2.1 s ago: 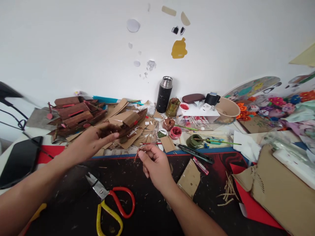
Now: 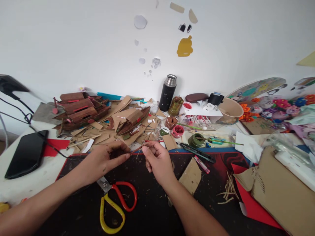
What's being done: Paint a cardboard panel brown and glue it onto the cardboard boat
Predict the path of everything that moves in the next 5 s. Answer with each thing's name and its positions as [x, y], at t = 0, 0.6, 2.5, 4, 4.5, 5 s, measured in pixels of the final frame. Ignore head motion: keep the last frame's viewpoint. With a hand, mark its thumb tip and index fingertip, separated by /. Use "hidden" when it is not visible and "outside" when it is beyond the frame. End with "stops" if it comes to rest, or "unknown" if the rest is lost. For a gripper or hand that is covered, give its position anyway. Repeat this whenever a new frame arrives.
left hand: [132, 154]/[128, 156] [131, 156]/[128, 158] [125, 127]/[122, 127] unknown
right hand: [143, 146]/[143, 148] [142, 147]/[142, 149] [140, 149]/[141, 152] [136, 151]/[139, 153] [135, 152]/[139, 154] [138, 150]/[140, 152]

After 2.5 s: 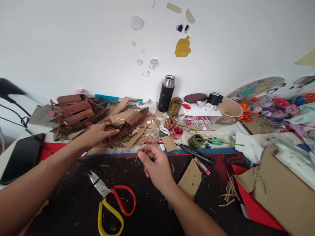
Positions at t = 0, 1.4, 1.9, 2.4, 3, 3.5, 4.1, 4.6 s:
yellow hot glue gun: hidden hidden hidden hidden [61, 106] [69, 109] [87, 131] [108, 137]
thin stick with small red piece: [136, 156] [134, 153] [133, 155] [135, 156] [137, 152] [137, 149] [136, 150] [139, 150]
right hand: [138, 151]/[140, 154] [134, 154]/[138, 156] [133, 155]/[137, 157] [136, 152]/[139, 154] [138, 150]/[141, 153] [140, 145]/[142, 149] [141, 132]/[143, 136] [146, 134]/[147, 137]

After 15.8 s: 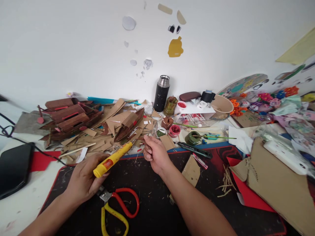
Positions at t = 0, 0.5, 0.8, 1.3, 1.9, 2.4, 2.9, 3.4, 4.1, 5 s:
yellow hot glue gun: [113, 159] [112, 160] [111, 160] [107, 157] [112, 162] stops
left hand: [106, 168]/[110, 159] [105, 168]/[109, 159] [104, 169]/[107, 159] [99, 167]/[103, 157] [104, 171]/[108, 160] stops

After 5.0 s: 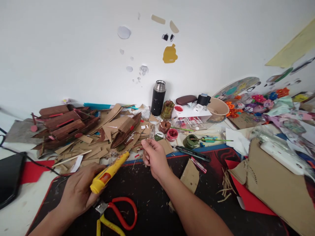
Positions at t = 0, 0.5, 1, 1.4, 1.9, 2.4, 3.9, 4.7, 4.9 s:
yellow hot glue gun: [109, 172] [107, 173] [108, 175] [107, 173] [86, 164] [70, 169] [87, 174] stops
left hand: [100, 180]/[105, 170] [98, 180]/[103, 171] [99, 181]/[104, 172] [98, 181]/[103, 171] [80, 174]/[81, 165] [68, 176]/[67, 169] unknown

